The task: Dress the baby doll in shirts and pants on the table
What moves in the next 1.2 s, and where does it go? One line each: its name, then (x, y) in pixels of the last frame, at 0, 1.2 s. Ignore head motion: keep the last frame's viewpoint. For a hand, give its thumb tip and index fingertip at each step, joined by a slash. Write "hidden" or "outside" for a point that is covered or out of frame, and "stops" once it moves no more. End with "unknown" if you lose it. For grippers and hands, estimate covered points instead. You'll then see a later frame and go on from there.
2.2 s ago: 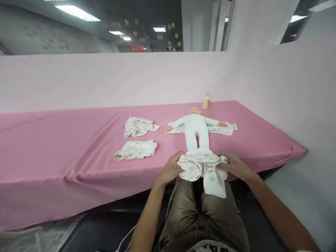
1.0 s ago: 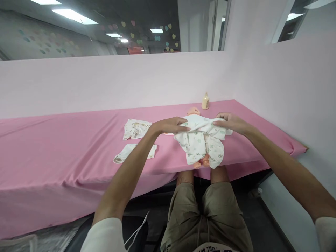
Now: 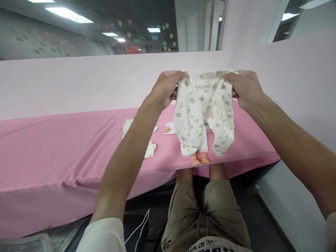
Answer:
white baby pants with green print: (205, 105) (206, 130)
left hand: (188, 75)/(180, 83) (208, 119)/(203, 119)
right hand: (220, 75)/(230, 81) (213, 121)/(212, 124)

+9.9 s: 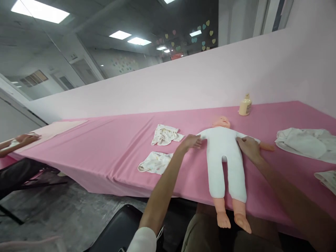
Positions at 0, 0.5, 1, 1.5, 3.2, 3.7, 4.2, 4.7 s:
white baby shirt with yellow print: (166, 135) (166, 135) (167, 121) (184, 173) (174, 150) (194, 153) (190, 146) (186, 146)
left hand: (204, 136)/(205, 141) (172, 138)/(171, 138) (158, 112)/(165, 113) (171, 136)/(167, 140) (125, 104)/(128, 108) (147, 139)/(147, 143) (121, 124)/(122, 124) (154, 137)/(154, 138)
right hand: (237, 139)/(237, 146) (240, 138)/(241, 135) (236, 133)/(236, 127) (204, 144)/(207, 152) (209, 136)/(208, 140) (245, 143)/(237, 145) (225, 115)/(228, 118) (202, 122)/(201, 124)

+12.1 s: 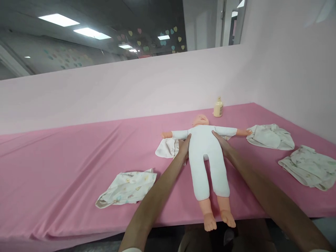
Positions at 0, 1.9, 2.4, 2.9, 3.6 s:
white baby shirt with yellow print: (169, 148) hidden (167, 154) (168, 148) (178, 142)
right hand: (212, 131)/(206, 135) (170, 139)/(171, 133) (174, 137)/(174, 134) unknown

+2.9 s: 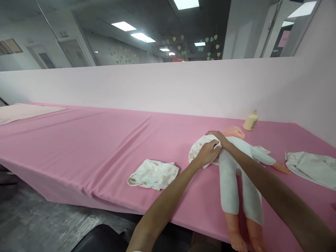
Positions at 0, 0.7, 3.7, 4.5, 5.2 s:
white baby shirt with yellow print: (203, 149) (209, 145) hidden (261, 164) (265, 164)
left hand: (220, 146)/(217, 151) (228, 155)/(227, 150) (283, 154)/(277, 148) (286, 151)/(280, 143) (285, 154)/(274, 152)

